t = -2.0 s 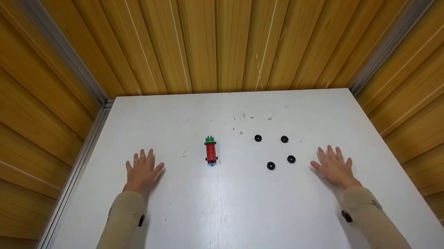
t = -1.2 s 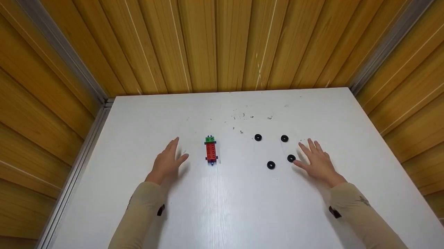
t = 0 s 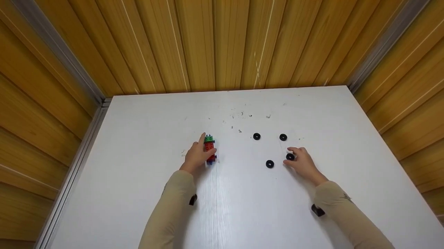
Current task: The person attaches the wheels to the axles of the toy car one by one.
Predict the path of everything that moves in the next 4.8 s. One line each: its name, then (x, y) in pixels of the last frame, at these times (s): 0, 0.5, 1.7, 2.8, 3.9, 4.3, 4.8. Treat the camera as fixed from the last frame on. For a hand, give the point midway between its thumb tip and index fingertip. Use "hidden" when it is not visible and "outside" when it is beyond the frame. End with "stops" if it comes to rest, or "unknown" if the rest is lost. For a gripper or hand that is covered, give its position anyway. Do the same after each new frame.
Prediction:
red, green and blue toy car: (210, 149) (211, 149) (209, 146) (218, 147) (229, 151) (231, 154) (234, 156)
black toy wheel: (290, 157) (290, 157) (290, 156) (278, 151) (260, 157) (256, 161) (252, 165)
left hand: (214, 143) (215, 144) (211, 142) (218, 144) (232, 147) (235, 148) (237, 150)
right hand: (290, 157) (291, 159) (292, 157) (280, 153) (261, 161) (257, 164) (253, 168)

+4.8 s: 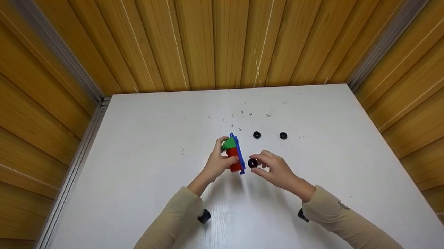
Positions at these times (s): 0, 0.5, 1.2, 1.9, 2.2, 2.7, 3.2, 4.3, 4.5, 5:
red, green and blue toy car: (234, 154) (237, 156) (237, 156) (238, 156) (238, 155) (239, 156) (237, 159) (234, 164) stops
black toy wheel: (253, 163) (250, 164) (248, 165) (248, 166) (249, 165) (249, 166) (245, 169) (242, 173) stops
right hand: (254, 166) (252, 167) (250, 169) (250, 170) (251, 169) (249, 171) (246, 174) (255, 168) (259, 161) (267, 153)

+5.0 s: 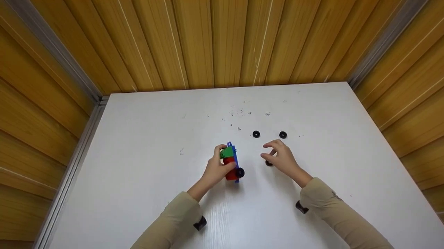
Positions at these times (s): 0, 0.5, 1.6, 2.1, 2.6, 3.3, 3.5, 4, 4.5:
black toy wheel: (269, 163) (269, 163) (270, 161) (271, 159) (273, 155) (269, 143) (265, 142) (254, 145) (247, 148)
right hand: (266, 153) (269, 159) (271, 164) (273, 163) (275, 158) (271, 145) (267, 145) (256, 148) (248, 152)

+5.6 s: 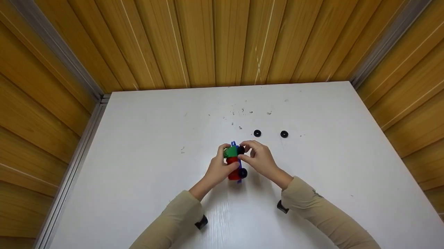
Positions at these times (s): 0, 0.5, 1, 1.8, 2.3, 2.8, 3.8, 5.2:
black toy wheel: (243, 173) (243, 174) (242, 173) (239, 174) (240, 176) (238, 176) (234, 182) hidden
left hand: (239, 156) (239, 156) (240, 156) (237, 157) (238, 158) (237, 158) (242, 166) (236, 153)
right hand: (243, 153) (243, 154) (242, 154) (240, 154) (240, 155) (242, 156) (243, 160) (249, 165)

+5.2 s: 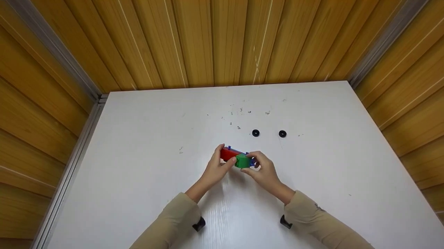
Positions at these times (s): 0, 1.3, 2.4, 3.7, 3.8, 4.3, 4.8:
red, green and blue toy car: (237, 157) (233, 161) (228, 163) stops
right hand: (247, 165) (244, 172) (257, 156) (287, 134) stops

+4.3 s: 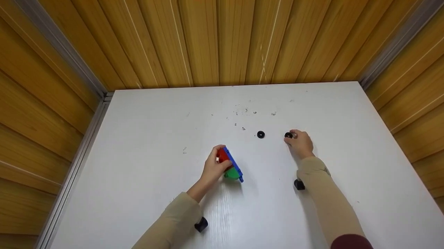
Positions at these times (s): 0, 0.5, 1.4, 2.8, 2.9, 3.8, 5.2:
black toy wheel: (289, 136) (289, 136) (287, 129) (264, 143) (263, 145) (252, 160) (244, 171)
right hand: (292, 137) (292, 138) (290, 131) (267, 146) (265, 148) (254, 164) (247, 175)

